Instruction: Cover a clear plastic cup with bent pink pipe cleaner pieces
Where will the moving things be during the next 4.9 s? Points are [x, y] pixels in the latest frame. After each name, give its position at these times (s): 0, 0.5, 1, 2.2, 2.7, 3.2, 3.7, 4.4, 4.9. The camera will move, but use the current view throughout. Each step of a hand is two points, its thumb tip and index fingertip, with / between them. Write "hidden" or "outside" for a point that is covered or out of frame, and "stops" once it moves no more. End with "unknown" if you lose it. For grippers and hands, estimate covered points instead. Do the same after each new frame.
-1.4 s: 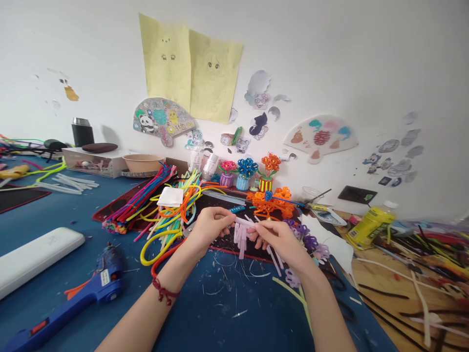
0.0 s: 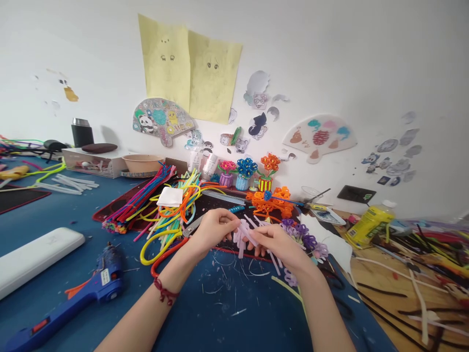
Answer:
pink pipe cleaner piece: hidden hidden hidden [265, 233] [232, 208] [241, 213] [240, 212] [259, 222] [260, 217]
left hand: [243, 222]/[240, 228] [242, 225]/[239, 230] [231, 216]/[232, 219] [238, 231]/[242, 235] [244, 213]/[243, 221] [237, 204]/[232, 214] [241, 208]/[245, 213] [260, 227]/[253, 252] [260, 225]/[255, 246]
right hand: [247, 231]/[245, 247] [243, 238]/[243, 249] [243, 229]/[246, 243] [272, 245]/[269, 248] [244, 232]/[246, 237] [259, 218]/[255, 214] [258, 216]/[255, 215] [261, 221]/[251, 223] [259, 217]/[249, 216]

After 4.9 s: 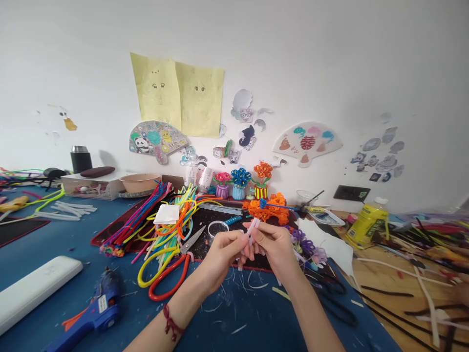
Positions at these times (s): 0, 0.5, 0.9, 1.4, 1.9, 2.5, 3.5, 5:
left hand: [250, 237]/[248, 258] [251, 233]/[250, 255] [249, 243]/[249, 241] [240, 244]/[244, 247] [235, 247]/[241, 250] [232, 248]/[238, 251] [235, 245]/[240, 245] [227, 242]/[237, 242]
right hand: [250, 229]/[242, 227] [253, 226]/[248, 233] [251, 223]/[250, 236] [248, 225]/[250, 240] [249, 225]/[248, 237] [248, 225]/[248, 232] [248, 225]/[249, 231] [254, 226]/[256, 228]

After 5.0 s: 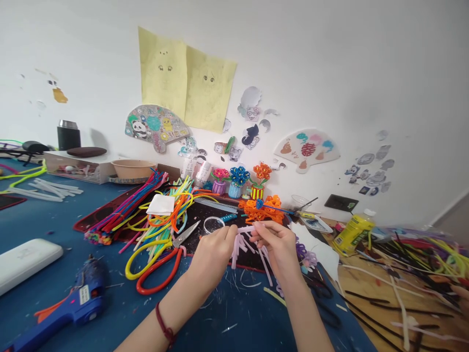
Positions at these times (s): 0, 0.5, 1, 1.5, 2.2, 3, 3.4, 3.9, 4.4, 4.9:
pink pipe cleaner piece: [246, 229] [246, 227] [242, 231] [239, 232] [242, 231] [238, 233] [237, 227] [233, 227] [234, 239] hidden
left hand: [224, 239]/[234, 240] [239, 226]/[240, 233] [232, 230]/[236, 237] [233, 231]/[234, 238] [241, 229]/[242, 236] [239, 231]/[238, 237] [231, 221]/[232, 225] [236, 230]/[233, 243] [227, 229]/[223, 238] [223, 227]/[219, 236]
right hand: [255, 225]/[256, 227] [255, 225]/[254, 226] [244, 232]/[243, 239] [244, 233]/[242, 237] [244, 231]/[241, 238] [240, 233]/[237, 243] [237, 234]/[233, 241] [248, 231]/[242, 237] [258, 250]/[259, 246] [263, 249]/[261, 251]

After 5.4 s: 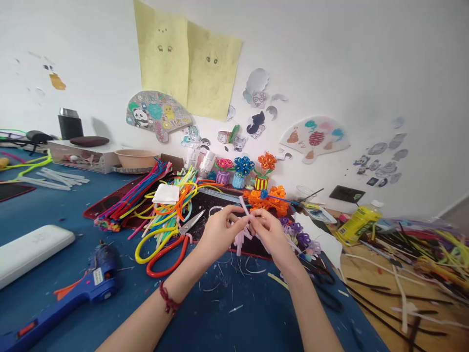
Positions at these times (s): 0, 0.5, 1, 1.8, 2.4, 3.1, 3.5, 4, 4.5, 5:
pink pipe cleaner piece: [247, 212] [237, 206] [240, 210] [260, 218] [260, 221] [259, 215] [259, 219] [258, 219] [259, 223] [255, 220]
left hand: [246, 219]/[245, 219] [238, 201]/[238, 205] [245, 208]/[247, 213] [260, 229]/[254, 248] [259, 230]/[253, 250] [256, 222]/[249, 240] [258, 227]/[252, 244] [258, 227]/[254, 245] [259, 231]/[253, 247] [255, 229]/[250, 223]
right hand: [250, 216]/[249, 220] [256, 216]/[251, 214] [265, 211]/[260, 211] [261, 215]/[249, 218] [262, 216]/[252, 220] [279, 205]/[271, 218] [262, 214]/[252, 217] [261, 215]/[256, 217] [261, 217]/[255, 220] [261, 212]/[261, 218]

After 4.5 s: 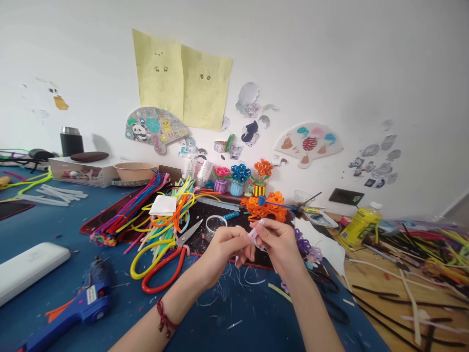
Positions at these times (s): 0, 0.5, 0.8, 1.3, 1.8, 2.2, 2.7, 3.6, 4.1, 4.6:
pink pipe cleaner piece: [254, 232] [251, 228] [250, 227] [249, 229] [248, 229] [248, 229] [250, 228] [246, 234] [244, 232] [240, 230]
left hand: [254, 240]/[248, 257] [251, 238]/[247, 232] [245, 237]/[241, 242] [238, 241]/[240, 248] [233, 242]/[239, 249] [229, 246]/[238, 250] [241, 232]/[242, 242] [242, 232]/[246, 234] [240, 231]/[243, 234] [236, 229]/[236, 239]
right hand: [256, 226]/[251, 229] [256, 220]/[257, 226] [251, 222]/[253, 229] [251, 223]/[251, 228] [252, 222]/[252, 226] [252, 221]/[252, 226] [257, 220]/[258, 224] [247, 232]/[248, 244] [246, 231]/[245, 242] [244, 231]/[239, 237]

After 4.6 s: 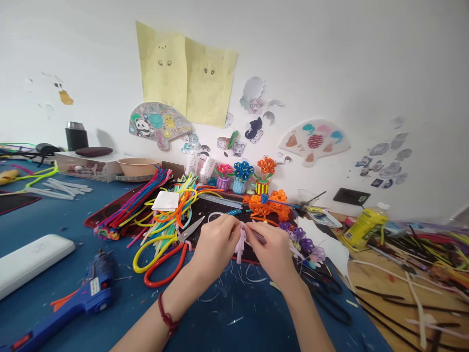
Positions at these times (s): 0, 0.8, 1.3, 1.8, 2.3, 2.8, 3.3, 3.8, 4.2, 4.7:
left hand: [238, 226]/[239, 235] [248, 224]/[247, 228] [242, 223]/[242, 227] [243, 219]/[242, 224] [249, 226]/[245, 233] [250, 223]/[243, 233] [245, 221]/[239, 229] [229, 220]/[233, 218] [229, 224]/[236, 222] [232, 226]/[238, 225]
right hand: [247, 228]/[241, 234] [249, 227]/[244, 235] [246, 227]/[240, 236] [245, 227]/[238, 228] [243, 230]/[244, 247] [243, 236]/[244, 251] [241, 242]/[240, 252] [244, 233]/[247, 244] [264, 231]/[263, 235] [268, 244]/[267, 245]

